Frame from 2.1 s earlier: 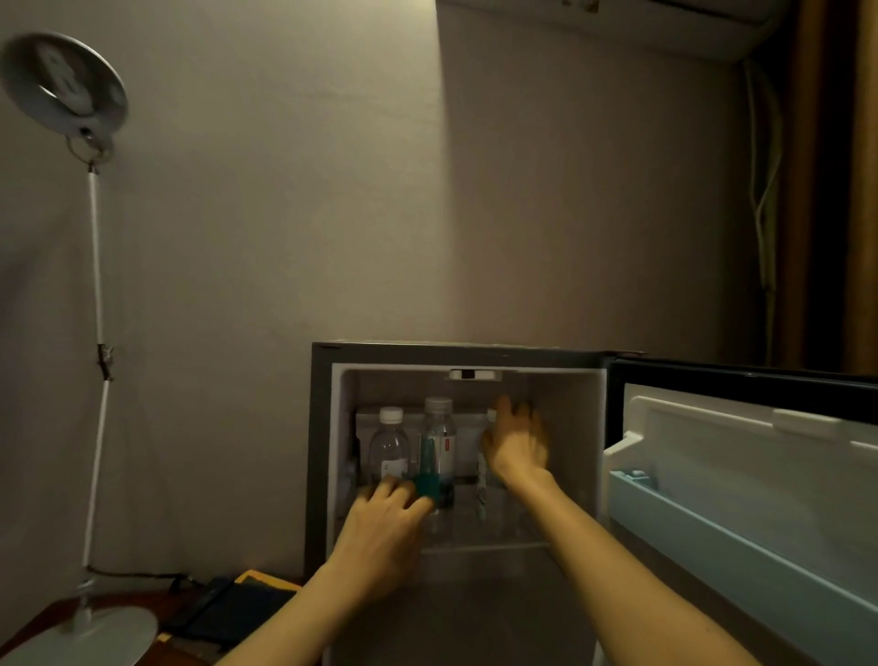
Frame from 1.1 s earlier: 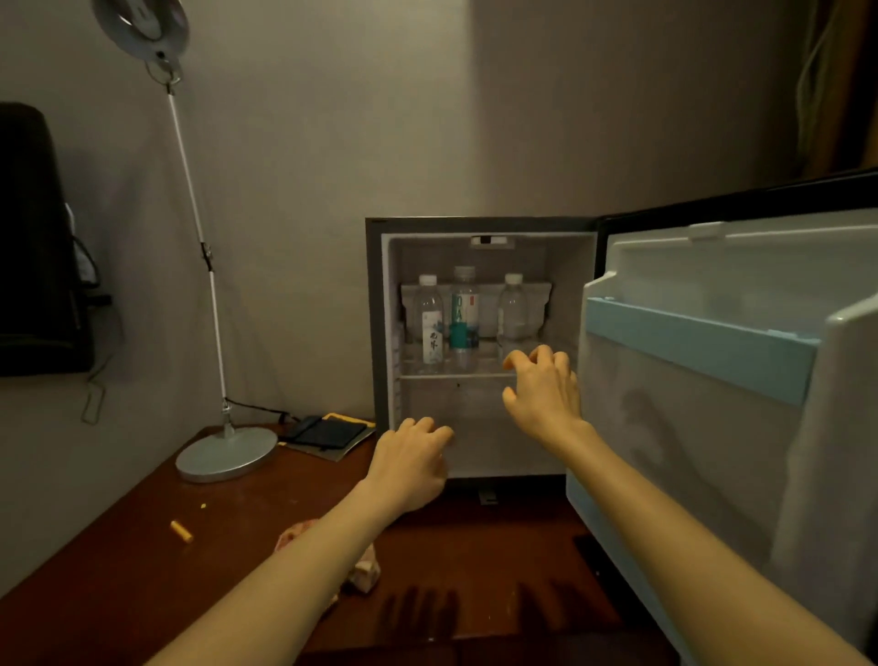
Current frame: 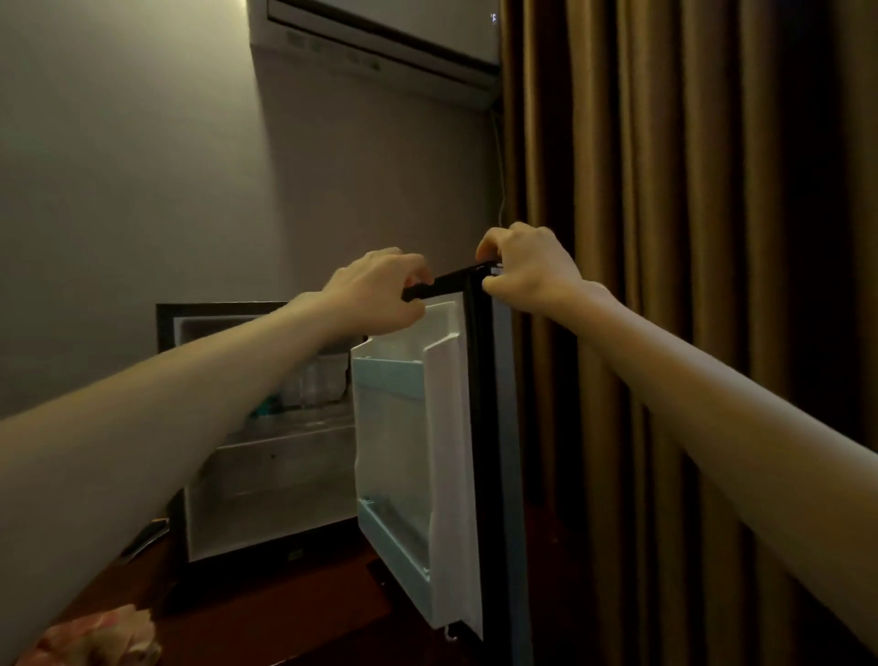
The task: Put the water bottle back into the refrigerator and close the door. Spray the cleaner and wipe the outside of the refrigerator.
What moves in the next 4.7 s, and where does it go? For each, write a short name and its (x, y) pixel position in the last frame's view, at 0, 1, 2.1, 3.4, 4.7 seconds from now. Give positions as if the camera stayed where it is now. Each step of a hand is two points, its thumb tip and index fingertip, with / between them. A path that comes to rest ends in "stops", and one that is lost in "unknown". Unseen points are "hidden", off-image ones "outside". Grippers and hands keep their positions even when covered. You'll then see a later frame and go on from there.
dark gray mini refrigerator door: (428, 460) (423, 476) (316, 459) (298, 422) (284, 425)
left hand: (422, 299)/(432, 277) (460, 312)/(464, 283) (239, 447)/(250, 403) (176, 466)/(171, 425) (352, 480)/(351, 448)
right hand: (482, 274)/(478, 248) (462, 344)/(465, 289) (255, 412)/(256, 362) (243, 452)/(237, 397) (364, 448)/(362, 407)

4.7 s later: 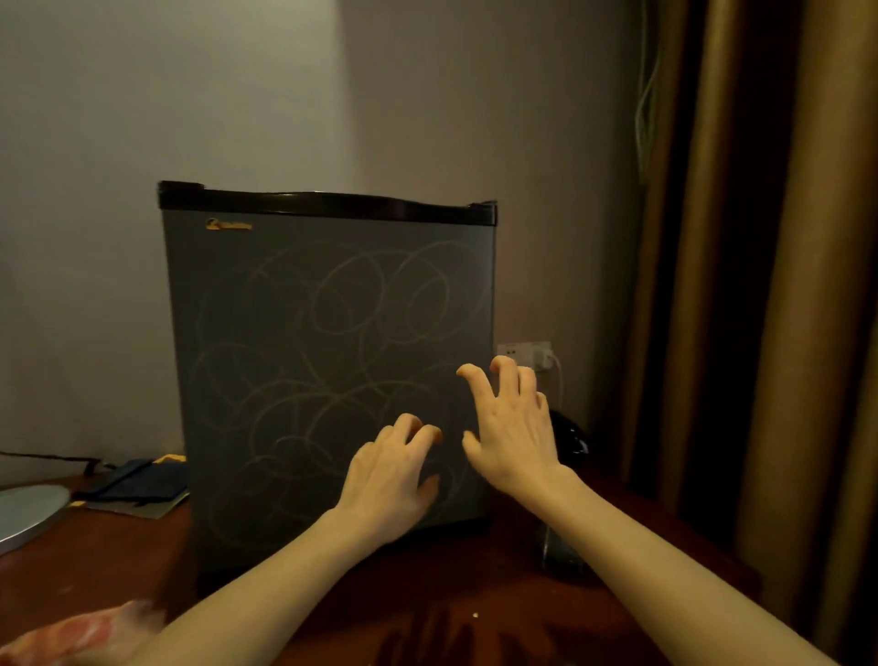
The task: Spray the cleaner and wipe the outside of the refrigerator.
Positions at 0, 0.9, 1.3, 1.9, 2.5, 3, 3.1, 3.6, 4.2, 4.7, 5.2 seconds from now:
spray bottle with black trigger: (567, 508) (567, 508) (565, 492) (522, 506) (283, 470) (287, 456) (327, 447) (521, 452) (560, 515) (568, 531) (570, 521)
left hand: (444, 469)/(443, 420) (542, 492)/(542, 459) (533, 501)/(538, 464) (478, 505)/(487, 457) (274, 486)/(272, 448) (203, 499)/(222, 447) (220, 496)/(237, 449) (379, 478)/(393, 436) (442, 506)/(457, 470) (447, 529)/(460, 492) (395, 553)/(410, 511)
right hand: (464, 424)/(464, 362) (545, 469)/(584, 434) (538, 459)/(549, 441) (483, 444)/(491, 452) (250, 393)/(260, 384) (252, 365)/(284, 365) (297, 358)/(325, 363) (495, 367)/(518, 378) (528, 431)/(544, 434) (541, 470)/(574, 455) (491, 527)/(541, 499)

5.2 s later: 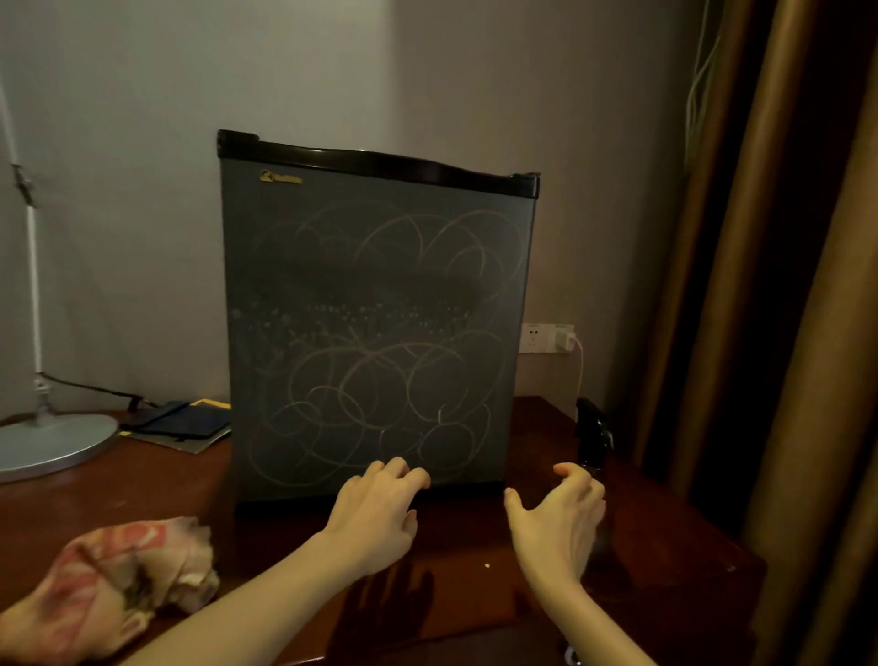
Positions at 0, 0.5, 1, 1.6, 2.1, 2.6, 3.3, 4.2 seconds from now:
pink and orange cloth: (117, 584) (117, 584) (56, 609) (133, 512) (232, 122) (248, 174) (251, 312) (253, 475)
left hand: (422, 499)/(438, 464) (225, 522)/(247, 482) (99, 613)/(82, 573) (149, 536)/(149, 476) (231, 182)/(226, 141) (251, 235)/(239, 186) (244, 360)/(237, 319) (231, 523)/(242, 482)
right hand: (512, 486)/(562, 466) (277, 496)/(307, 449) (112, 601)/(98, 540) (200, 494)/(170, 463) (299, 193)/(283, 145) (277, 232)/(271, 194) (265, 360)/(261, 332) (263, 518)/(248, 497)

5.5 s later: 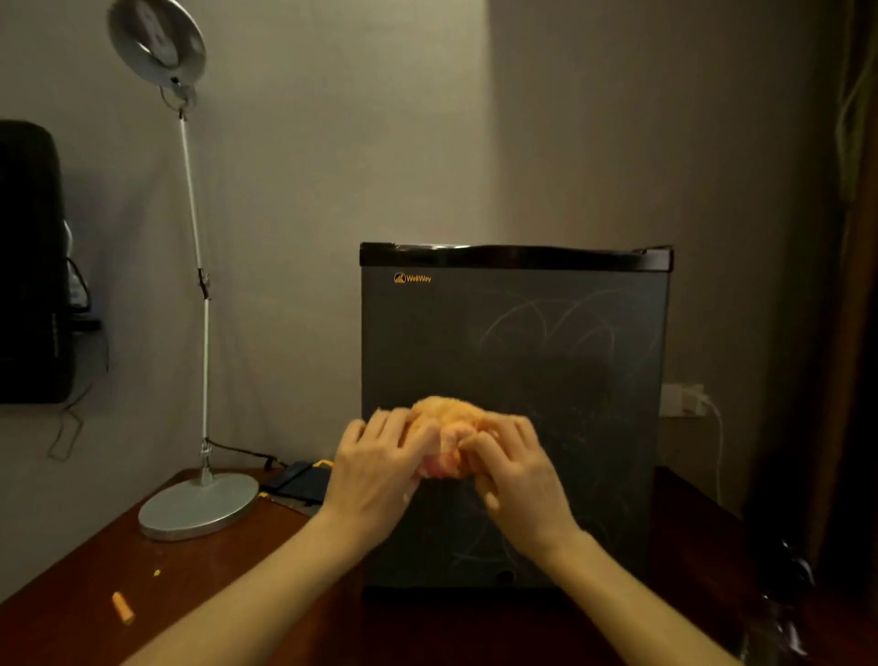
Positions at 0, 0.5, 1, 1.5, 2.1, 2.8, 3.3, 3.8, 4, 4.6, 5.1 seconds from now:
pink and orange cloth: (447, 437) (481, 282) (477, 290) (476, 310) (475, 355) (469, 440) (463, 528) (461, 597) (458, 603) (468, 627) (530, 494)
left hand: (416, 484)/(430, 432) (464, 306)/(472, 267) (462, 323)/(463, 292) (464, 335)/(463, 309) (459, 382)/(461, 355) (446, 475)/(451, 442) (432, 547)/(445, 534) (424, 616)/(428, 629) (408, 644)/(435, 625) (436, 637)/(462, 629) (484, 548)/(507, 518)
right hand: (477, 481)/(457, 437) (503, 312)/(492, 271) (502, 321)/(489, 285) (501, 338)/(490, 307) (502, 385)/(490, 353) (492, 475)/(481, 444) (484, 573)/(465, 540) (477, 629)/(464, 612) (481, 613)/(458, 599) (503, 639)/(470, 613) (562, 528)/(547, 516)

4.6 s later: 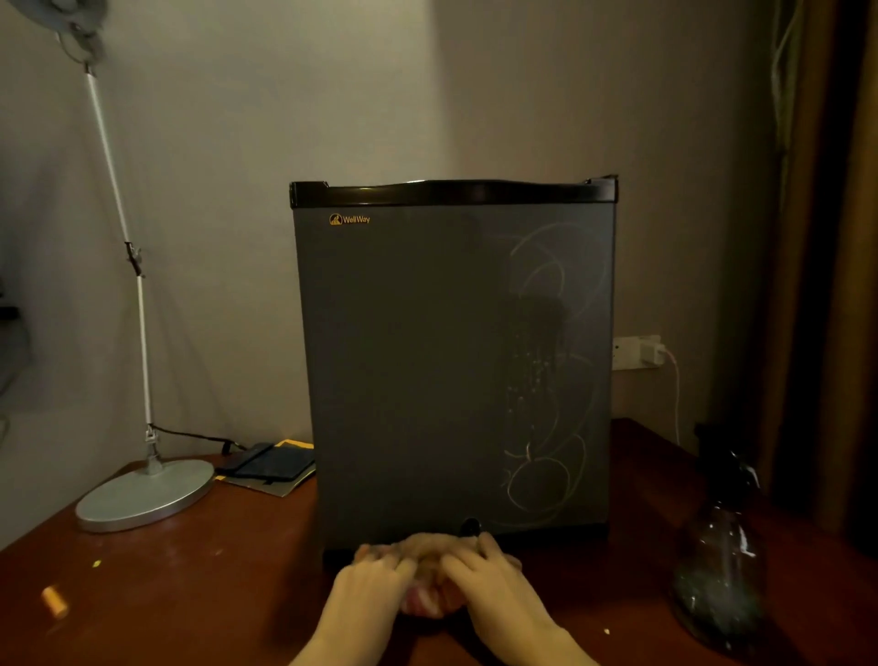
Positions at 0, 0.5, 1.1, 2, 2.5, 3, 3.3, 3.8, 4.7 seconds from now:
pink and orange cloth: (432, 573) (486, 431) (503, 199) (508, 238) (524, 273) (534, 321) (537, 356) (539, 441) (549, 540)
left hand: (398, 585)/(426, 575) (443, 490)/(464, 458) (461, 221)/(481, 182) (480, 270)/(490, 244) (497, 300)/(503, 281) (509, 345)/(514, 327) (511, 383)/(518, 365) (515, 479)/(525, 460) (511, 547)/(531, 521)
right hand: (468, 580)/(434, 560) (519, 460)/(503, 450) (549, 225)/(518, 189) (549, 264)/(531, 237) (555, 308)/(544, 275) (569, 356)/(553, 322) (569, 397)/(553, 357) (567, 490)/(554, 443) (593, 554)/(545, 519)

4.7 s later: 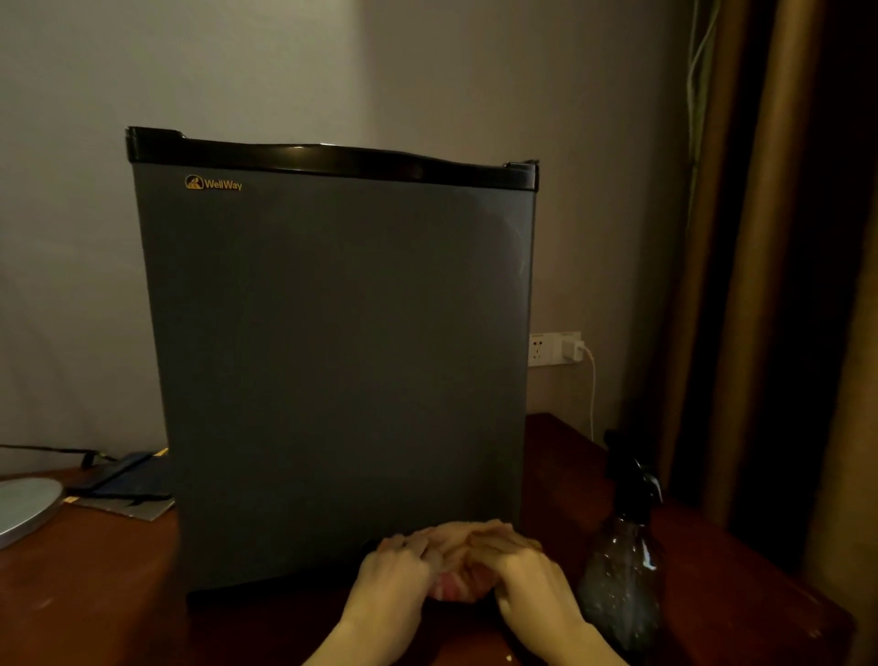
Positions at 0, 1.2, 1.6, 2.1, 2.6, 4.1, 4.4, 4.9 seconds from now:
pink and orange cloth: (457, 558) (499, 180) (498, 197) (492, 332) (480, 500) (166, 616) (130, 628) (126, 621)
left hand: (415, 570)/(440, 537) (442, 207)/(455, 185) (456, 240)/(470, 207) (456, 367)/(472, 341) (434, 552)/(453, 524) outside/(135, 627) (81, 623)/(125, 571) outside
right hand: (501, 569)/(454, 534) (538, 211)/(514, 176) (532, 220)/(520, 201) (532, 360)/(512, 332) (507, 566)/(494, 522) (205, 634)/(179, 595) (178, 648)/(156, 600) outside

